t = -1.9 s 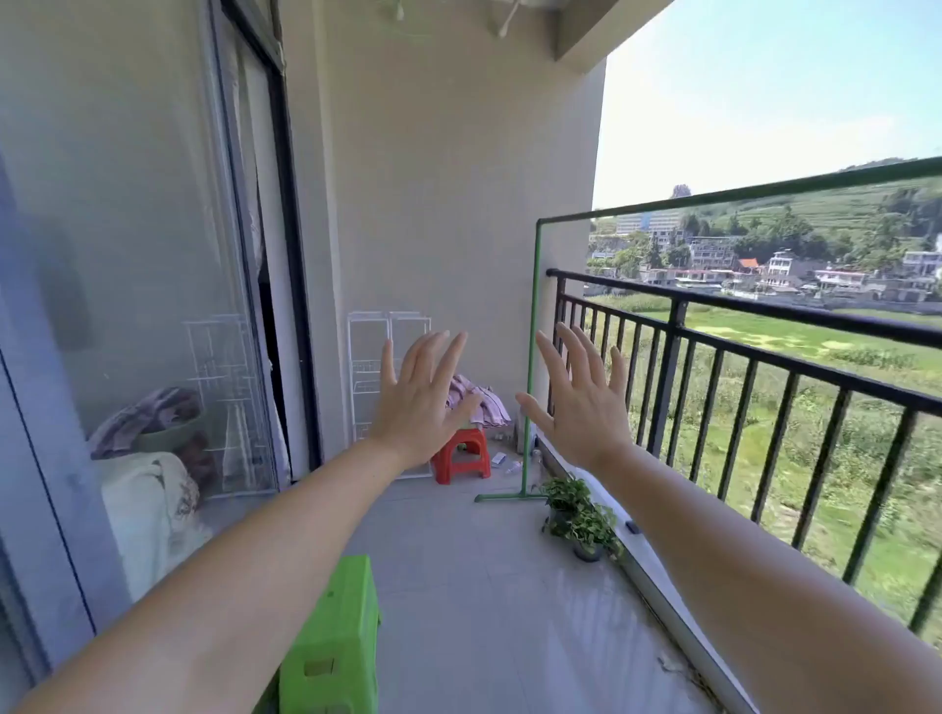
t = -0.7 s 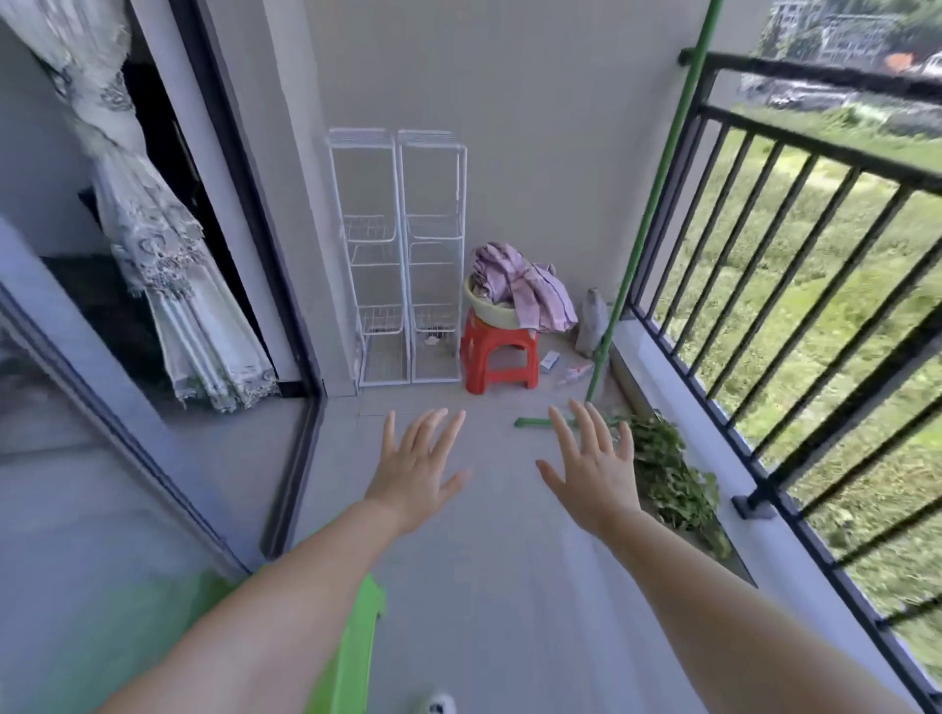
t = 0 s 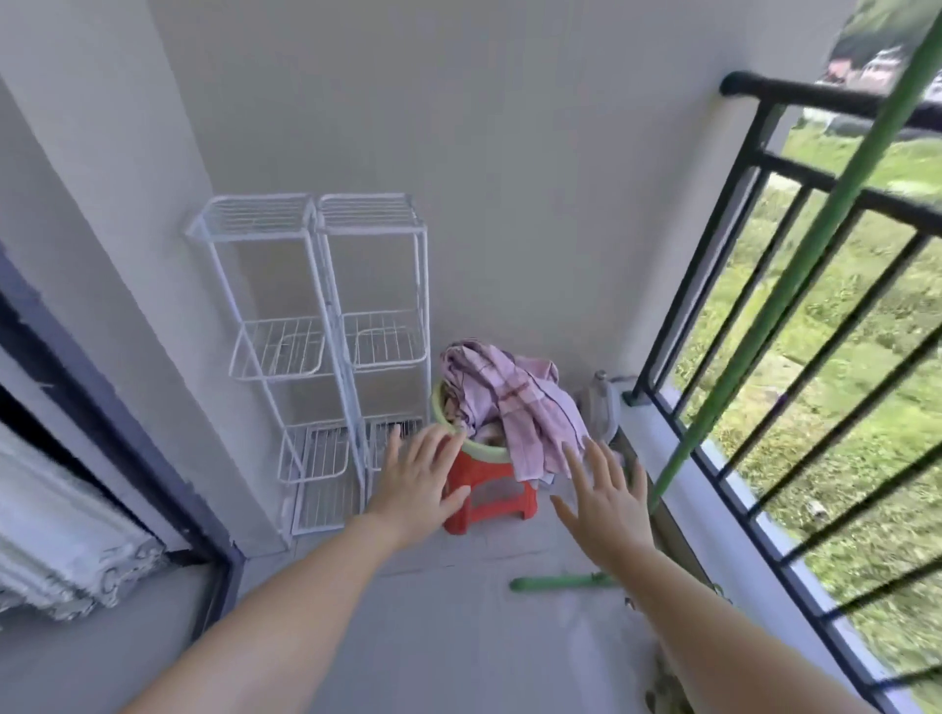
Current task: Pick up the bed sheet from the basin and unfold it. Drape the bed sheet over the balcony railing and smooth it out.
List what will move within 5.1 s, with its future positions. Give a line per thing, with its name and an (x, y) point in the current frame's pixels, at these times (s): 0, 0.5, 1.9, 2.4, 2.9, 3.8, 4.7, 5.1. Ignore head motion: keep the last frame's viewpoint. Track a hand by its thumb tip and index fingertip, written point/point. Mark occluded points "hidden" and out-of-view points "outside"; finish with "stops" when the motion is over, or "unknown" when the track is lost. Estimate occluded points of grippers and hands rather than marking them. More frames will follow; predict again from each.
pink floral bed sheet: (509, 402) (509, 402) (529, 285) (599, 74) outside outside outside outside
left hand: (466, 494)/(454, 445) (480, 350)/(481, 335) (527, 238)/(532, 226) outside outside unknown
right hand: (554, 485)/(572, 466) (514, 369)/(529, 365) (568, 231)/(563, 217) outside outside unknown

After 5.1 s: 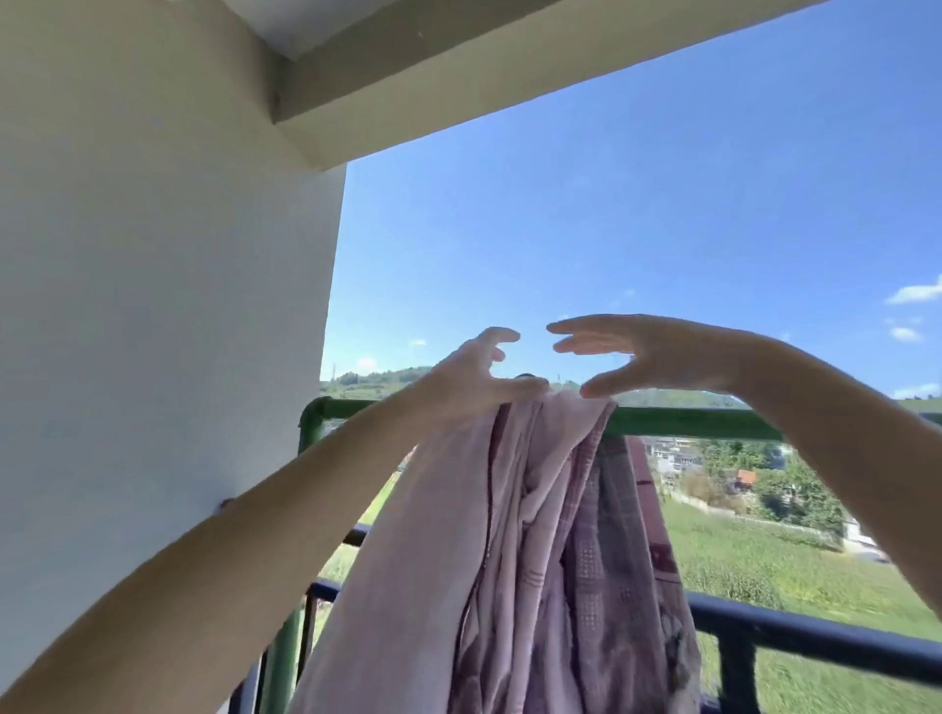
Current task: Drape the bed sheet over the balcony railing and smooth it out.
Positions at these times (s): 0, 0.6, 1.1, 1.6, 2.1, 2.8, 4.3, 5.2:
pink floral bed sheet: (515, 552) (526, 593) (711, 530) (754, 585) (729, 660) (639, 550) (385, 571) (522, 642)
left hand: (550, 383)/(524, 337) (488, 438)/(478, 423) (733, 300)/(694, 301) (640, 378)/(668, 372) (634, 385)/(641, 400) (543, 338)/(516, 372) (389, 346)/(414, 337) (604, 379)/(609, 390)
right hand: (584, 399)/(547, 329) (554, 372)/(523, 369) (769, 280)/(747, 294) (713, 358)/(698, 368) (669, 411)/(701, 442) (534, 328)/(514, 340) (442, 452)/(436, 445) (785, 418)/(815, 474)

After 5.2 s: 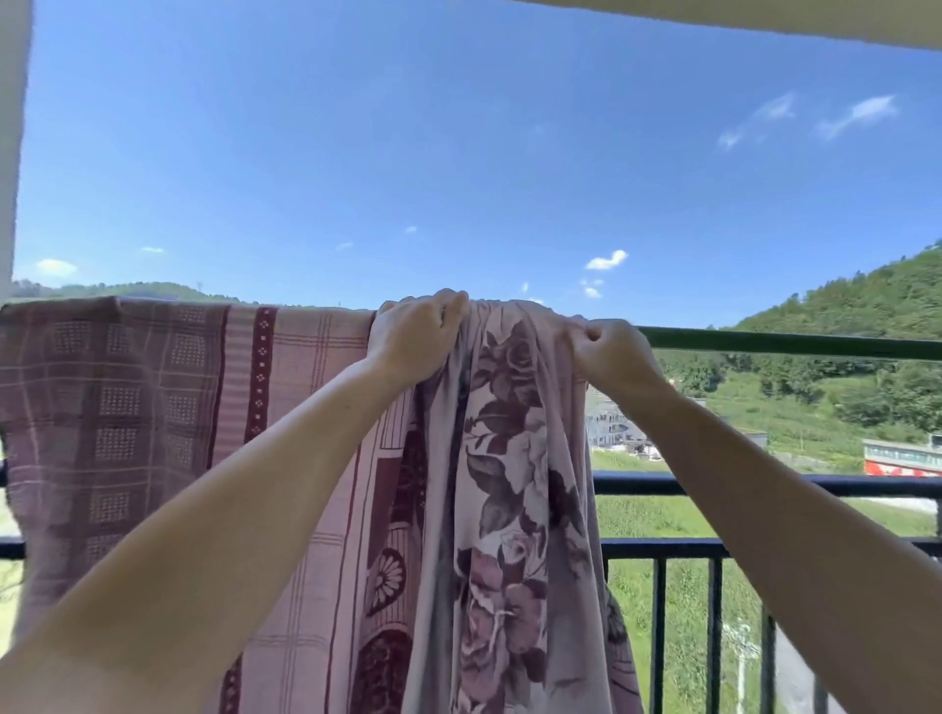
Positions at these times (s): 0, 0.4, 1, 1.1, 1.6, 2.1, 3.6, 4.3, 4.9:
pink floral bed sheet: (383, 508) (461, 485) (643, 506) (663, 503) (677, 492) (802, 504) outside outside outside
left hand: (460, 293)/(457, 304) (413, 305)/(395, 331) (707, 323)/(689, 330) (702, 319)/(687, 330) (686, 322)/(660, 349) (755, 319)/(731, 315) outside outside outside
right hand: (571, 327)/(586, 360) (763, 301)/(757, 325) (836, 326)/(832, 328) (838, 344)/(841, 330) (905, 300)/(899, 307) outside outside outside outside

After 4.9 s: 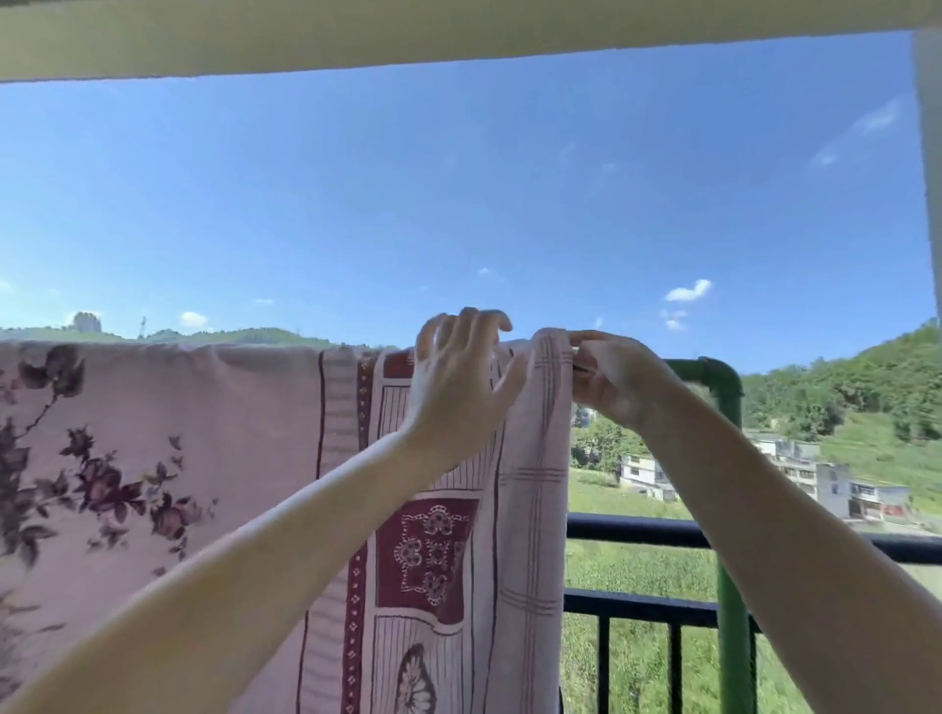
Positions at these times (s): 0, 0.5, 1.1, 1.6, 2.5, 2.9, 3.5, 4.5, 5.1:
pink floral bed sheet: (294, 515) (315, 517) (343, 535) (432, 563) (598, 596) (608, 628) (494, 598) outside outside
left hand: (522, 345)/(501, 330) (467, 354)/(464, 367) (523, 325)/(504, 354) (651, 310)/(627, 321) (785, 400)/(785, 364) (840, 371)/(829, 383) (607, 364)/(591, 375) outside outside
right hand: (564, 347)/(549, 346) (598, 345)/(587, 335) (554, 319)/(525, 307) (631, 327)/(647, 335) (763, 391)/(770, 407) (790, 373)/(795, 386) (768, 330)/(722, 319) (8, 404)/(17, 373) outside

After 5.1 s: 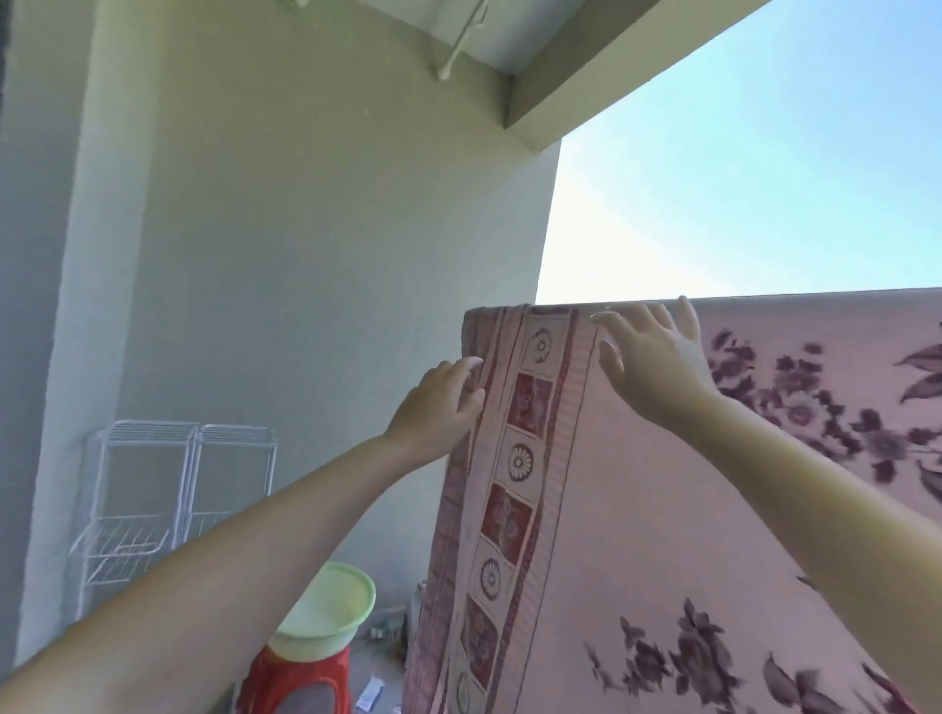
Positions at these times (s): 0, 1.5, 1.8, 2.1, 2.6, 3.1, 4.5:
pink floral bed sheet: (670, 515) (486, 393) (477, 400) (473, 395) (509, 403) (625, 454) hidden
left hand: (481, 386)/(479, 356) (470, 304)/(467, 306) (467, 316)/(464, 319) (460, 313)/(461, 318) (494, 316)/(510, 303) (578, 348)/(597, 317) unknown
right hand: (605, 343)/(598, 320) (457, 330)/(469, 322) (470, 327)/(478, 321) (473, 324)/(484, 308) (510, 317)/(525, 299) (655, 340)/(688, 304) unknown

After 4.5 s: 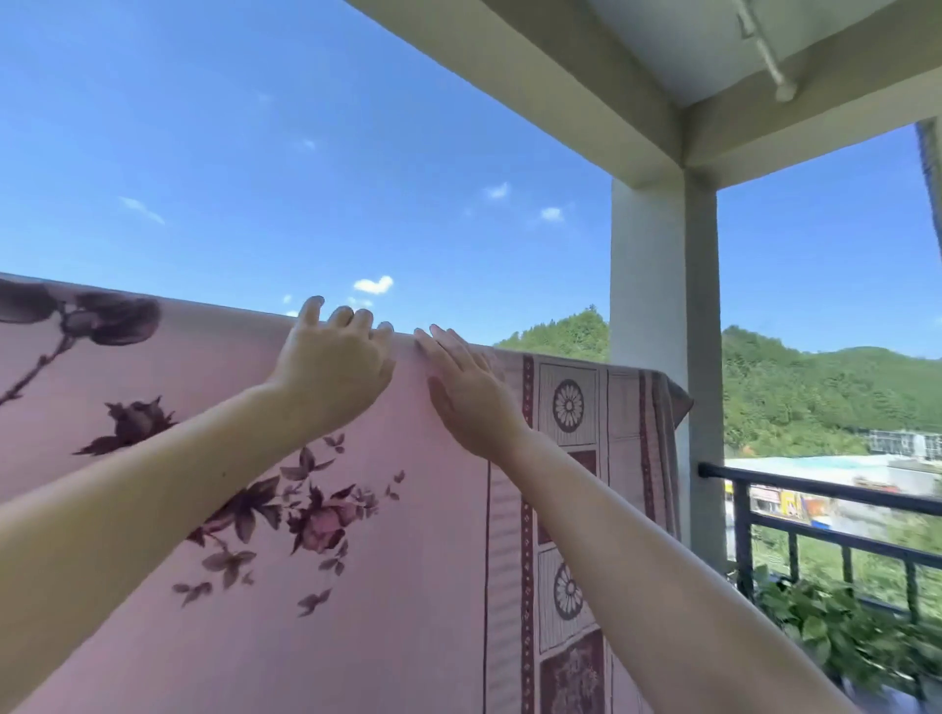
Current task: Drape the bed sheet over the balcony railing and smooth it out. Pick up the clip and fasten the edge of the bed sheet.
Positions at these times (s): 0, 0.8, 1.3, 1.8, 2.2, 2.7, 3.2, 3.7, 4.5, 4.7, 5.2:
pink floral bed sheet: (353, 515) (579, 460) (707, 474) (737, 595) (879, 649) stops
white plastic clip: hidden hidden hidden hidden hidden outside outside outside outside (841, 687) (754, 581)
white plastic clip: hidden hidden hidden hidden hidden outside outside outside outside (863, 680) (736, 572)
left hand: (386, 354)/(376, 324) (651, 374)/(628, 362) (665, 375)/(638, 364) (681, 456)/(670, 422) (754, 586)/(737, 551) outside outside outside outside (843, 688)/(839, 695) (755, 584)/(756, 584)
right hand: (435, 372)/(422, 330) (668, 399)/(662, 406) (689, 387)/(671, 394) (677, 488)/(663, 489) (773, 569)/(757, 565) outside outside outside outside (867, 677)/(874, 676) (738, 575)/(736, 580)

